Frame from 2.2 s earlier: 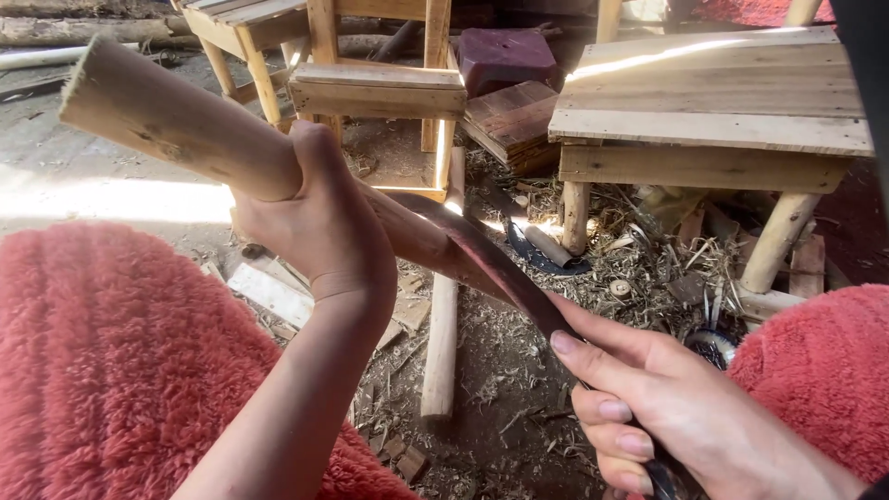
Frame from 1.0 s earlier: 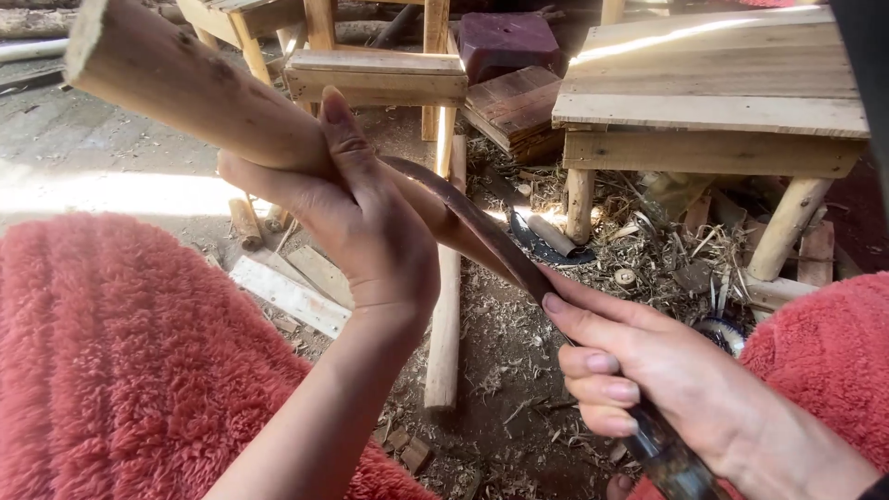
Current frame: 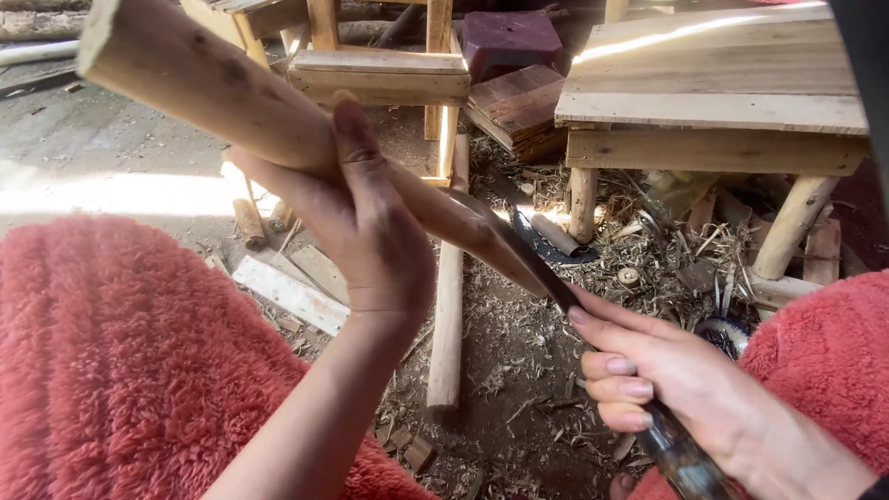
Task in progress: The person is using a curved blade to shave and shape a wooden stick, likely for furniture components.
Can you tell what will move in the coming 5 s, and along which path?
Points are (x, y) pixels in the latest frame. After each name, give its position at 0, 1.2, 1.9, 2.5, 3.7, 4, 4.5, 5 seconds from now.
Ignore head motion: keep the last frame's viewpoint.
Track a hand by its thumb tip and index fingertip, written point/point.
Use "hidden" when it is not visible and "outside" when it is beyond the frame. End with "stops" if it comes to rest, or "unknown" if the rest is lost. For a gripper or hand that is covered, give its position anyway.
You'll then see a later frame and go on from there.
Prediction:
peeled wooden stick with knots: (389, 182) (386, 179) (397, 184) (401, 177) (393, 169) (389, 137) (450, 44) outside
curved blade with wooden handle: (574, 306) (569, 301) (576, 301) (567, 288) (503, 238) (540, 271) (615, 178) (635, 194)
left hand: (360, 112)/(263, 89) (373, 130)/(274, 114) (380, 128)/(334, 109) (401, 137)/(291, 100) (381, 111)/(313, 92) (344, 70)/(346, 65) outside outside
right hand: (591, 324)/(553, 284) (581, 319)/(548, 278) (580, 315)/(560, 271) (576, 300)/(542, 260) (507, 221)/(474, 256) (517, 278)/(485, 233) (575, 247)/(582, 258) (616, 237)/(593, 213)

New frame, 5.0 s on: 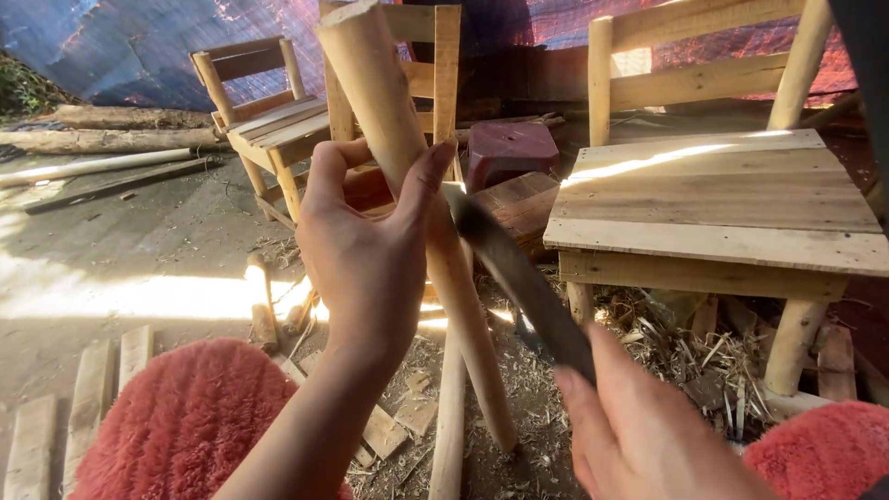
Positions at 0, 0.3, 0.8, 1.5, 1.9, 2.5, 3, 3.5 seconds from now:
peeled wooden stick with knots: (436, 233) (442, 234) (444, 215) (419, 230) (422, 229) (404, 226) (389, 230) (366, 236)
curved blade with wooden handle: (572, 354) (564, 367) (567, 331) (551, 395) (557, 419) (538, 382) (517, 364) (500, 360)
left hand: (446, 155)/(403, 165) (449, 154)/(404, 163) (464, 208)/(434, 190) (422, 221)/(408, 205) (424, 221)/(410, 201) (414, 222)/(389, 202) (399, 216)/(367, 198) (373, 223)/(358, 217)
right hand: (558, 397)/(539, 368) (542, 399)/(529, 356) (553, 383)/(539, 375) (542, 425)/(534, 405) (550, 446)/(545, 432) (538, 422)/(527, 403) (511, 406)/(509, 402) (497, 398)/(492, 346)

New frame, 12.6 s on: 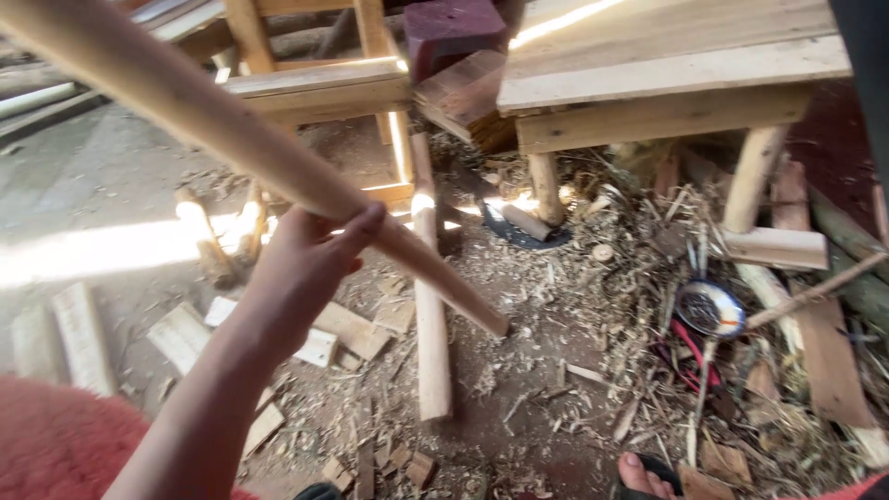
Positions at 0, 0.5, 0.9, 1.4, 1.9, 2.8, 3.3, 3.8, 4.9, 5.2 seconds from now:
peeled wooden stick with knots: (333, 199) (264, 226) (290, 228) (293, 224) (248, 214) (269, 202) (281, 225) (283, 235) (282, 232) (314, 232)
piece of brown sandpaper: hidden hidden (520, 482) (565, 279) (509, 253) (469, 247) (475, 249) (413, 220) (395, 229) (465, 239)
left hand: (383, 220)/(384, 219) (324, 244)/(335, 237) (329, 236)/(330, 231) (353, 239)/(362, 237) (198, 140)/(242, 140) (208, 132)/(229, 149) (238, 150)/(235, 177) (244, 158)/(236, 180) (230, 158)/(255, 178) (277, 155)/(295, 178)

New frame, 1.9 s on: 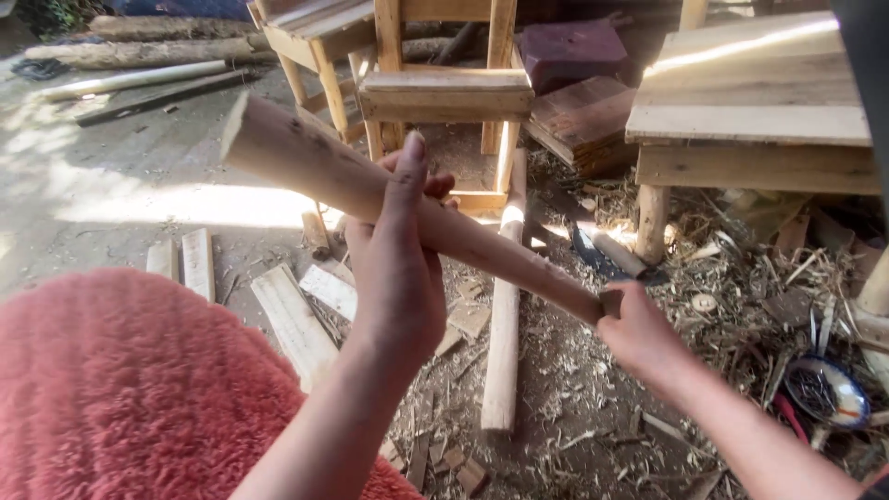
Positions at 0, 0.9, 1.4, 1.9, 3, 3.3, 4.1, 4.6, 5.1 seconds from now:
peeled wooden stick with knots: (424, 222) (436, 215) (445, 237) (455, 246) (455, 244) (476, 249) (489, 273) (501, 270) (538, 283)
piece of brown sandpaper: (610, 303) (577, 289) (579, 293) (533, 253) (517, 258) (576, 281) (592, 300) (537, 253) (605, 285)
left hand: (418, 156)/(427, 159) (409, 149)/(413, 165) (429, 168)/(420, 190) (442, 176)/(431, 193) (430, 174)/(446, 195) (463, 178)/(470, 199) (486, 212)/(500, 230) (507, 213)/(501, 239) (568, 242)/(543, 252)
right hand: (605, 324)/(600, 297) (583, 307)/(569, 262) (578, 310)/(565, 259) (568, 310)/(545, 238) (550, 303)/(521, 234) (582, 317)/(560, 253) (590, 332)/(571, 273) (576, 319)/(549, 250) (617, 329)/(598, 281)

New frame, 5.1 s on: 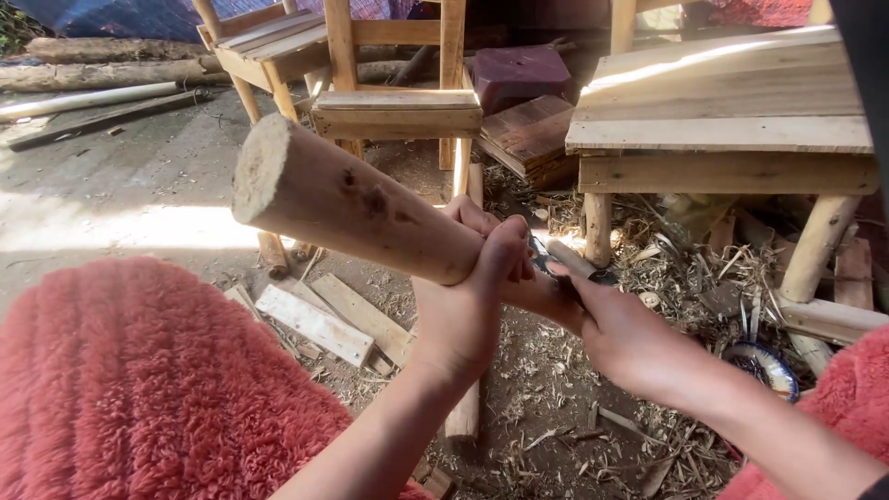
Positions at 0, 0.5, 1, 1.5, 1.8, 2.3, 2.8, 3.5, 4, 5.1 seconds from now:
piece of brown sandpaper: (563, 281) (589, 314) (600, 313) (565, 277) (600, 269) (566, 286) (581, 302) (568, 296) (557, 291) (565, 296)
left hand: (518, 236)/(497, 245) (514, 231)/(501, 247) (520, 237)/(507, 251) (511, 227)/(504, 248) (514, 221)/(506, 247) (494, 215)/(489, 244) (509, 222)/(496, 241) (514, 227)/(501, 243) (501, 225)/(490, 232) (502, 230)/(490, 238)
right hand: (572, 319)/(555, 277) (577, 331)/(567, 315) (598, 341)/(589, 344) (554, 279)/(548, 284) (615, 278)/(614, 290) (563, 312)/(552, 254) (574, 312)/(566, 281) (587, 314)/(568, 286) (577, 315)/(554, 274) (581, 327)/(562, 274)

